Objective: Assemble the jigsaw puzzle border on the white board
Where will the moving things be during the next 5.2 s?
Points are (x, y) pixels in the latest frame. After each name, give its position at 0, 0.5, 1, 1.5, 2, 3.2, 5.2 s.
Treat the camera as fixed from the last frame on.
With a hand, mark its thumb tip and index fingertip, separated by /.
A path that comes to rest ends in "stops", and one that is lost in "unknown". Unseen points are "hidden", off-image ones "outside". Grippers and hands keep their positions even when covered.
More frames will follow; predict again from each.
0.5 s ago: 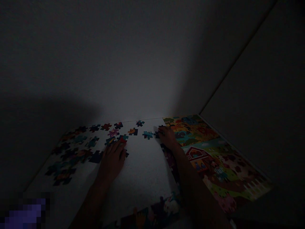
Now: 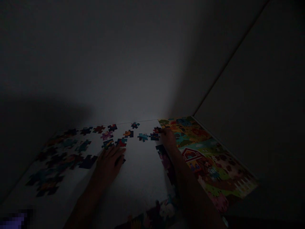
red and dark puzzle piece: (158, 130) (156, 131) (151, 132) (151, 133) (157, 131) (102, 192) (152, 133)
left hand: (122, 156)/(125, 150) (121, 156)/(125, 150) (116, 158)/(127, 152) (123, 161)/(132, 154) (122, 159)/(131, 153) outside unknown
right hand: (163, 134)/(159, 131) (162, 133)/(160, 129) (156, 135)/(157, 135) (154, 135)/(154, 133) (156, 130)/(157, 131) (110, 183)/(113, 174) (148, 137)/(148, 133)

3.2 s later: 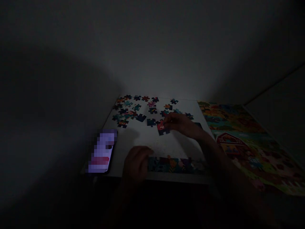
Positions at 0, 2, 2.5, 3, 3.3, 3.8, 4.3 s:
red and dark puzzle piece: (163, 128) (190, 109) stops
turquoise puzzle piece: (189, 116) (189, 116) (189, 116) (179, 111) (186, 119) (164, 139) (143, 148)
right hand: (164, 127)/(164, 124) (186, 113)/(185, 109) (180, 112)/(179, 110) (176, 115)/(180, 111) (179, 120)/(179, 114) (161, 138)/(161, 130) (148, 149)/(151, 145)

